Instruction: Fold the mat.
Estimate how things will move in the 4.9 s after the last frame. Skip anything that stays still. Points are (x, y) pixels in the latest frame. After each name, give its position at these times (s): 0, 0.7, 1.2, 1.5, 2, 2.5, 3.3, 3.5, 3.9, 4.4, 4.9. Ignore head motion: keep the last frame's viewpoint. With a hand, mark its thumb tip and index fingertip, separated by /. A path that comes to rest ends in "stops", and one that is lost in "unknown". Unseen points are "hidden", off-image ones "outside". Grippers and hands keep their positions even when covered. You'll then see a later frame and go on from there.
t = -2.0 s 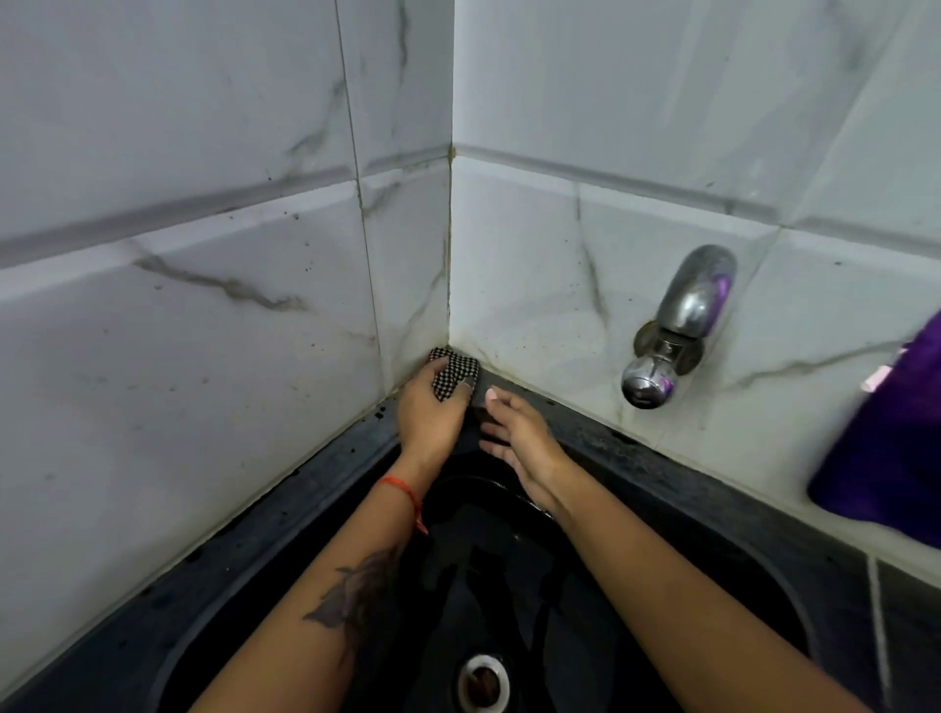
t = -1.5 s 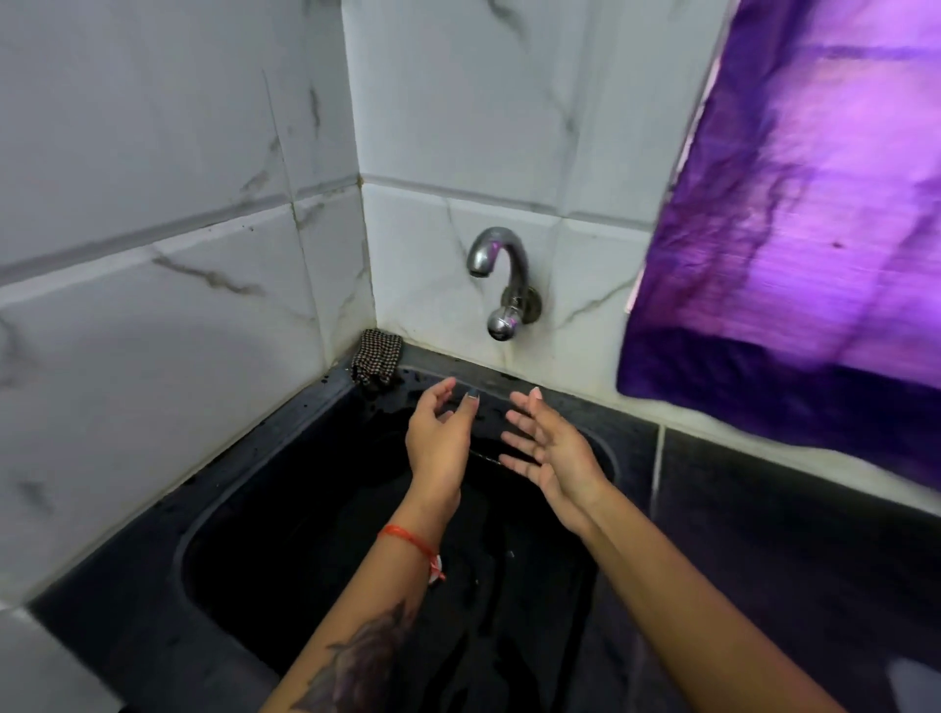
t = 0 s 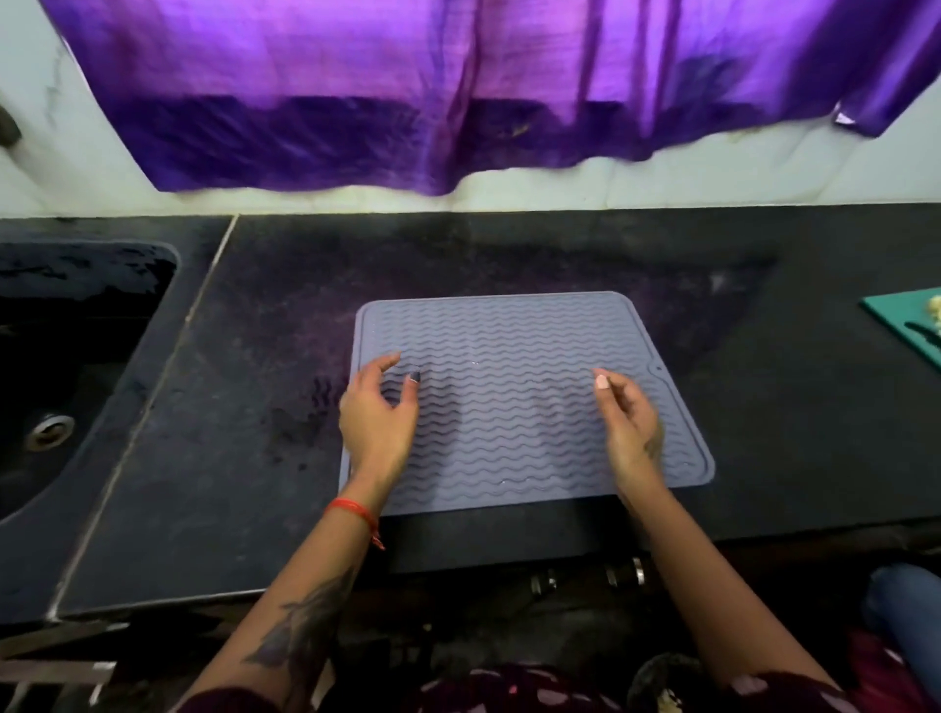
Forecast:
gray silicone drying mat: (515, 397) (513, 399) (463, 395) (444, 387) (432, 397) (437, 394) (337, 377) (323, 399) (326, 405) stops
left hand: (412, 375)/(399, 354) (394, 397)/(351, 367) (353, 403)/(356, 378) (352, 404)/(358, 377) (352, 384)/(357, 377) (365, 370)/(358, 359) (284, 434)/(252, 426) (276, 458)/(242, 454) (208, 441)/(206, 468) (219, 343)/(187, 338) (231, 351)/(198, 362)
right hand: (594, 377)/(589, 373) (648, 378)/(651, 368) (429, 360)/(420, 336) (382, 391)/(368, 377) (376, 376)/(386, 368) (484, 363)/(493, 354) (360, 313)/(335, 301) (334, 332)/(311, 314) (344, 335)/(349, 318) (424, 358)/(452, 356) (419, 368)/(438, 350)

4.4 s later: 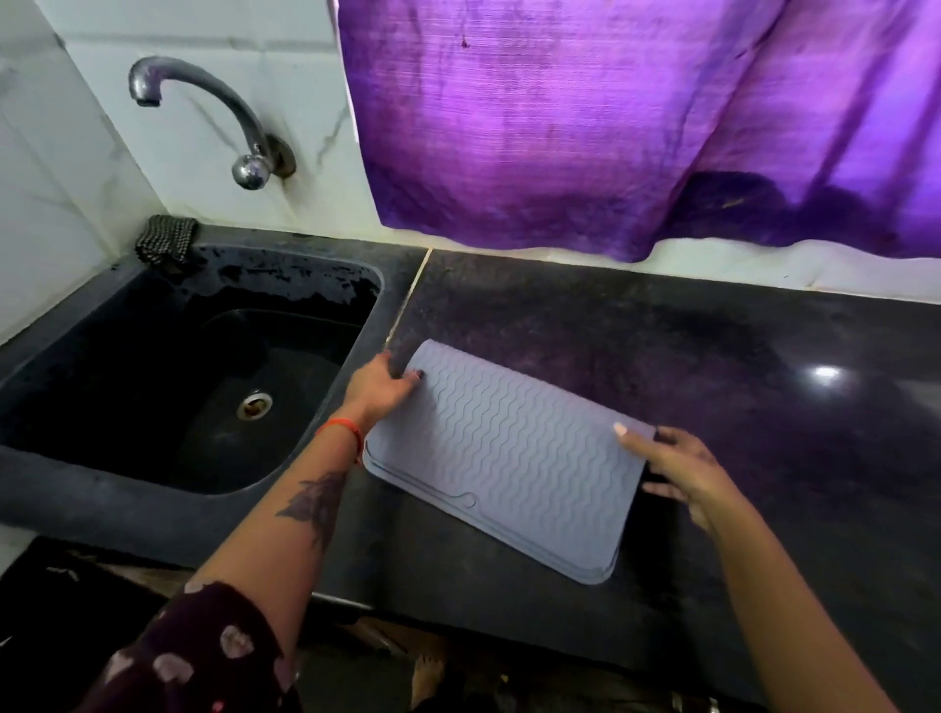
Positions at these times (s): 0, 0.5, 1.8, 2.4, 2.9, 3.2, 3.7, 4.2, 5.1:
gray silicone drying mat: (509, 453) (505, 455) (494, 441) (499, 415) (500, 394) (498, 389) (499, 394) (497, 392) (490, 375)
left hand: (422, 371)/(392, 359) (427, 380)/(403, 386) (390, 372)/(405, 350) (411, 318)/(427, 295) (415, 325)/(419, 303) (411, 323)/(417, 304) (414, 320)/(412, 312) (411, 338)/(411, 336) (387, 397)/(394, 365)
right hand: (615, 430)/(632, 429) (599, 435)/(616, 419) (604, 396)/(587, 371) (605, 324)/(589, 305) (590, 332)/(586, 316) (587, 330)/(583, 312) (588, 334)/(587, 316) (585, 342)/(590, 340) (577, 407)/(591, 373)

